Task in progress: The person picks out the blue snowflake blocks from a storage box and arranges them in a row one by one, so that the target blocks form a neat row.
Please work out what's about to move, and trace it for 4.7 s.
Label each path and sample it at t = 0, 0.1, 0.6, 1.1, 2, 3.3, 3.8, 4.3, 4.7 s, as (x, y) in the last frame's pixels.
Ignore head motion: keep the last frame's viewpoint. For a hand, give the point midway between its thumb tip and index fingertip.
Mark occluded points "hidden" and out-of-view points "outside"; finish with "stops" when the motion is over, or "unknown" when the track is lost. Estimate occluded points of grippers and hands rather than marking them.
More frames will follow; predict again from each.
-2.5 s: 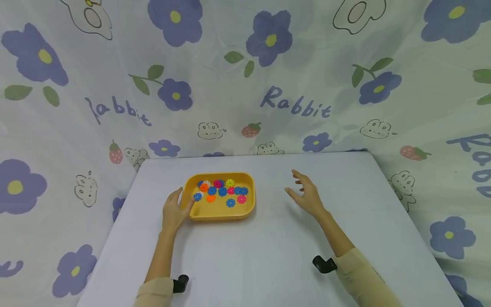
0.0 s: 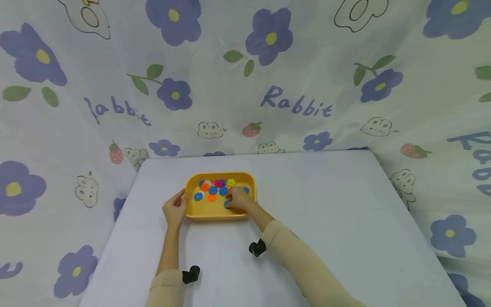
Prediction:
blue snowflake block: (228, 205) (227, 204) (228, 205) (226, 192) (238, 182) (264, 204) stops
right hand: (220, 204) (219, 206) (220, 207) (218, 193) (231, 184) (258, 206) stops

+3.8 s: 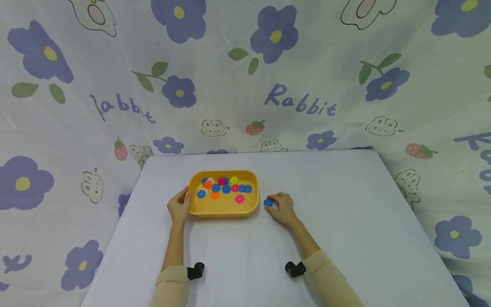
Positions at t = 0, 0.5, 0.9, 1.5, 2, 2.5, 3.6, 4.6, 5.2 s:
right hand: (262, 204) (263, 206) (263, 207) (266, 197) (248, 180) (226, 181) (217, 193) (218, 193) (223, 190)

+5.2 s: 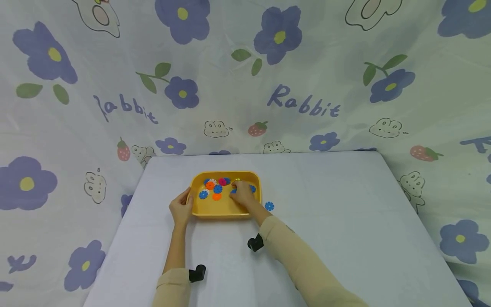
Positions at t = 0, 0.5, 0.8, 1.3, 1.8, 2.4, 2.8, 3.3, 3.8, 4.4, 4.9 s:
blue snowflake block: (233, 191) (233, 192) (232, 193) (230, 191) (236, 182) (244, 183) (257, 185) (281, 189) (284, 199) (284, 204) (282, 205)
right hand: (225, 191) (226, 194) (225, 194) (222, 192) (228, 181) (236, 182) (249, 186) (275, 189) (277, 200) (279, 205) (278, 206)

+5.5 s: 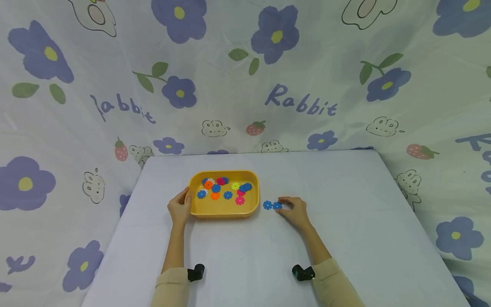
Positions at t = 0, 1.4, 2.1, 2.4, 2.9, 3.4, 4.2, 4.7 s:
right hand: (274, 206) (274, 206) (276, 206) (276, 206) (271, 196) (237, 186) (220, 191) (218, 192)

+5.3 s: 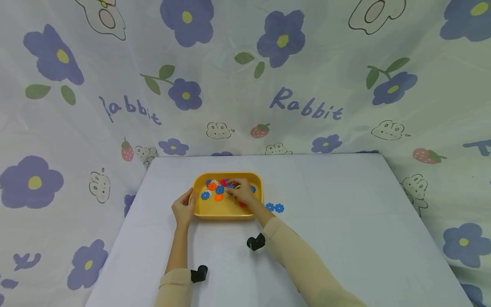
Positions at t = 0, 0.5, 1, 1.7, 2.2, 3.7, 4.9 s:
blue snowflake block: (231, 188) (233, 191) (252, 193) (296, 197) (297, 206) (291, 208) (289, 207)
right hand: (220, 189) (226, 192) (245, 195) (290, 199) (291, 208) stops

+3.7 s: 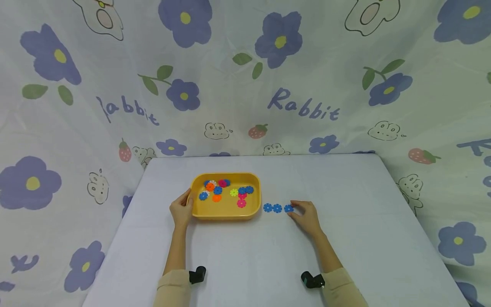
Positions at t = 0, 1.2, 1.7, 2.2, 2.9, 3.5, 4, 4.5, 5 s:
right hand: (286, 210) (288, 208) (288, 209) (287, 206) (242, 183) (224, 182) (220, 187) (220, 188) (224, 185)

